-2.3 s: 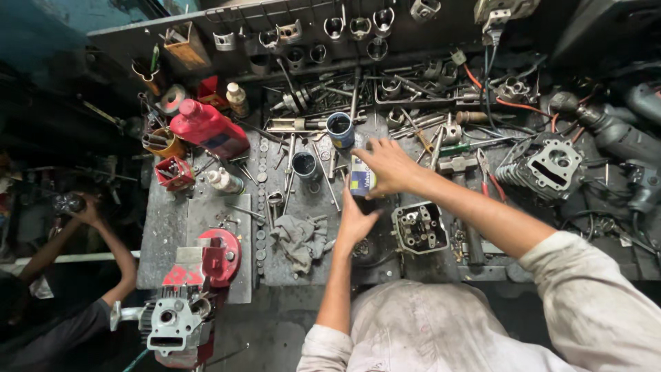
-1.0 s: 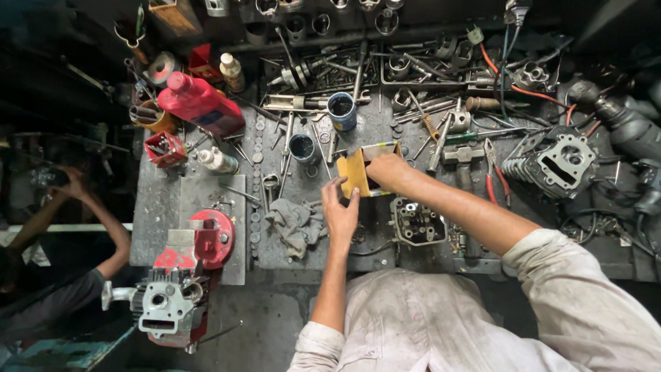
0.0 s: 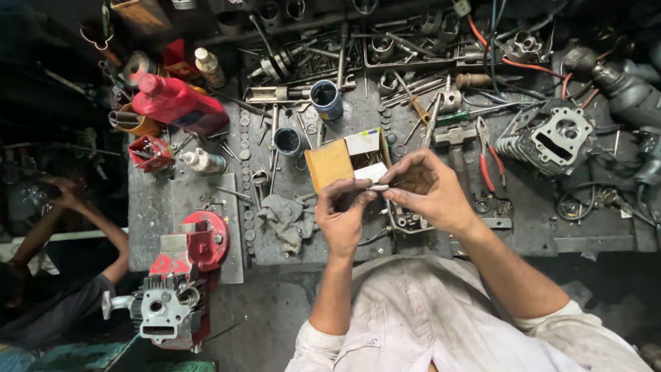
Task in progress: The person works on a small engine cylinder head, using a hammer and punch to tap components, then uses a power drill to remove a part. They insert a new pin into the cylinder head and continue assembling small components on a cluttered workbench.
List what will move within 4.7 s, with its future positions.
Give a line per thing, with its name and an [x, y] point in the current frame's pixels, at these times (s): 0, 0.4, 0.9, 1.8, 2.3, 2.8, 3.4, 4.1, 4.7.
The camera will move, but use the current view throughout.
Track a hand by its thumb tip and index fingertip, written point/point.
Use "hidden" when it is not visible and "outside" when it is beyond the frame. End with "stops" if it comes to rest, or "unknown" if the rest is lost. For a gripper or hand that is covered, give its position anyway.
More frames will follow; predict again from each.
thin steel engine valve: hidden hidden hidden [466, 39] [511, 76] hidden hidden hidden hidden
small metal valve guide: [378, 187] [380, 192] [362, 197] [340, 203] [353, 198] [346, 197] [348, 192] [372, 187] [367, 204]
left hand: [372, 194]/[353, 183] [374, 201]/[351, 188] [353, 198]/[355, 188] [341, 215]/[344, 204] [351, 205]/[354, 196] [345, 206]/[350, 196] [346, 198]/[351, 190] [373, 197]/[371, 183] [366, 204]/[372, 199]
right hand: [392, 194]/[403, 173] [394, 197]/[404, 173] [395, 171]/[397, 159] [491, 26]/[489, 26] [520, 55]/[510, 59] [452, 50]/[446, 44] [432, 49]/[440, 48] [407, 167]/[404, 165] [409, 229]/[393, 207]

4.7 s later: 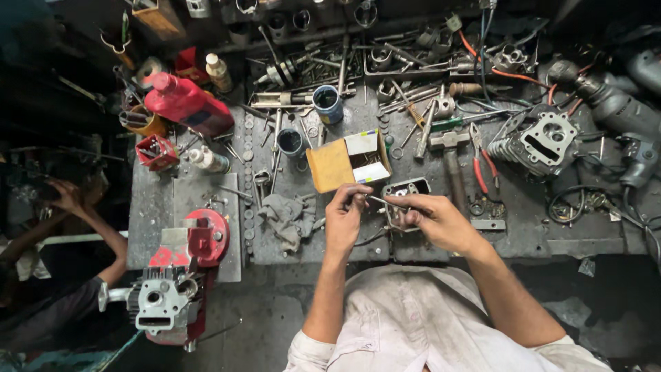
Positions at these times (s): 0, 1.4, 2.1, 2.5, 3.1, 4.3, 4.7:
thin steel engine valve: [388, 203] [373, 219] [395, 153] [408, 112] [395, 170] hidden hidden
small metal valve guide: [365, 195] [351, 202] [392, 201] [380, 183] [364, 159] [399, 170] [403, 192]
left hand: [364, 194]/[369, 191] [361, 216]/[361, 214] [390, 207]/[389, 183] [425, 237]/[418, 221] [360, 161]/[364, 155] [402, 173]/[399, 159] [410, 197]/[405, 171]
right hand: [404, 217]/[389, 198] [390, 244]/[389, 246] [402, 207]/[409, 182] [399, 151]/[404, 147] [419, 178]/[414, 185] [407, 177]/[420, 153] [408, 185]/[433, 156]

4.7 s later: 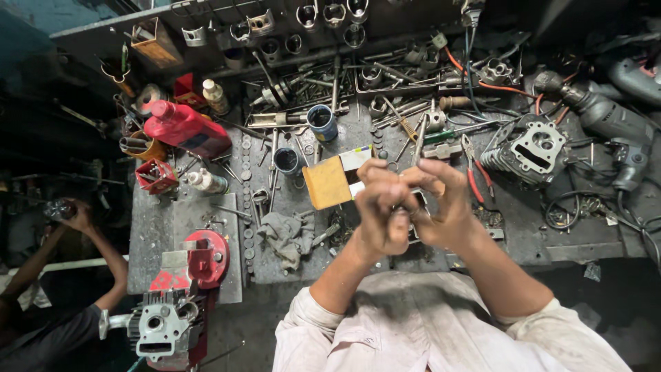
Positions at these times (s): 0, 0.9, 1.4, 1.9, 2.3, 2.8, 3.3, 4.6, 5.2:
thin steel engine valve: hidden [398, 192] [398, 198] [414, 182] [403, 194] [410, 194] [419, 200] [410, 195] [407, 199]
small metal valve guide: [398, 209] [369, 189] [385, 201] hidden hidden hidden hidden hidden hidden
left hand: [404, 214]/[399, 188] [371, 191]/[368, 183] [385, 207]/[386, 191] [367, 183]/[371, 179] [370, 172]/[371, 175] [369, 174]/[368, 177] [374, 197]/[367, 179] [377, 200]/[371, 186] [380, 205]/[376, 191]
right hand: [404, 200]/[426, 172] [428, 190]/[425, 202] [415, 204]/[418, 217] [440, 184]/[432, 195] [425, 198]/[418, 207] [434, 199]/[427, 207] [454, 206]/[443, 215] [447, 192]/[442, 208] [434, 195]/[433, 212]

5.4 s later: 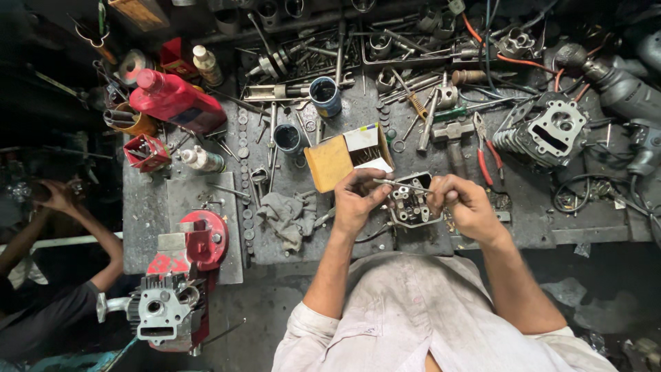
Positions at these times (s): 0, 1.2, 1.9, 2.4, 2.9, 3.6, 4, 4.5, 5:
thin steel engine valve: [416, 188] hidden hidden [422, 171] [409, 179] [412, 144] [413, 129] [425, 135] [430, 144]
small metal valve guide: [384, 181] [408, 178] [402, 188] [390, 165] [394, 181] [415, 200] hidden hidden hidden
left hand: [388, 190]/[382, 175] [394, 195]/[406, 172] [402, 196]/[413, 185] [381, 168]/[394, 155] [408, 190]/[405, 174] [428, 201]/[417, 184] [390, 163]/[389, 156] [374, 151]/[374, 154] [373, 155]/[373, 157]
right hand: [447, 193]/[441, 205] [412, 181]/[429, 166] [420, 167]/[416, 157] [465, 180]/[448, 187] [427, 185]/[424, 194] [411, 183]/[440, 160] [421, 139]/[425, 127] [428, 146]/[431, 137] [434, 157]/[435, 150]

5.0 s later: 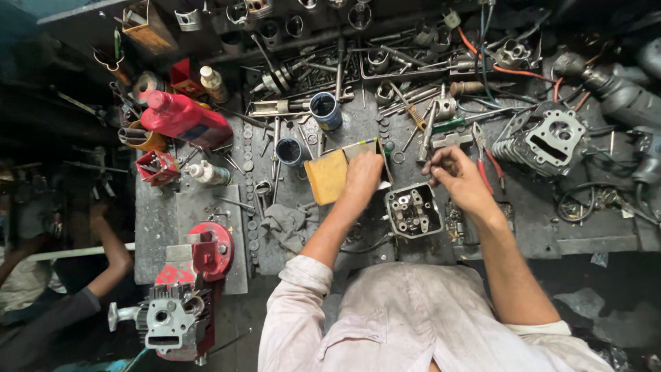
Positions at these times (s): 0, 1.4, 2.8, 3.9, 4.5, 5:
thin steel engine valve: [429, 157] [406, 182] [405, 186] [416, 198] [412, 194] [408, 192]
small metal valve guide: hidden hidden hidden [385, 190] [351, 177] hidden
left hand: [375, 167]/[375, 169] [368, 182]/[368, 187] [374, 183]/[374, 184] [384, 190]/[387, 185] [362, 180]/[361, 174] [372, 187]/[372, 189]
right hand: [433, 169]/[434, 162] [429, 195]/[424, 202] [425, 195]/[419, 200] [438, 201]/[436, 213] [431, 207]/[424, 214] [427, 202]/[420, 207]

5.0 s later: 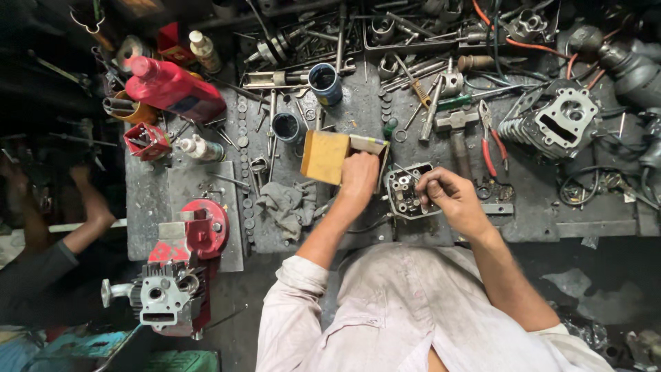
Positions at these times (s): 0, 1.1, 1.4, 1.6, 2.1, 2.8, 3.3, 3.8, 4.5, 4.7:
thin steel engine valve: [408, 174] [421, 185] [420, 181] [428, 175] [422, 175] [416, 187] [420, 186] [415, 194] [413, 191] [417, 188]
left hand: [370, 167]/[369, 169] [381, 182]/[369, 156] [384, 177]/[380, 163] [361, 171]/[359, 163] [364, 165]/[365, 170] [382, 187]/[380, 171] [386, 186]/[385, 170] [396, 195]/[394, 179] [381, 189]/[392, 176] [365, 177]/[369, 160]
right hand: [428, 184]/[420, 189] [454, 194]/[446, 204] [456, 188]/[449, 199] [458, 179]/[451, 192] [447, 177]/[440, 189] [448, 190]/[440, 202] [456, 186]/[447, 201] [432, 196]/[433, 208] [435, 199]/[440, 211] [441, 193]/[443, 207]

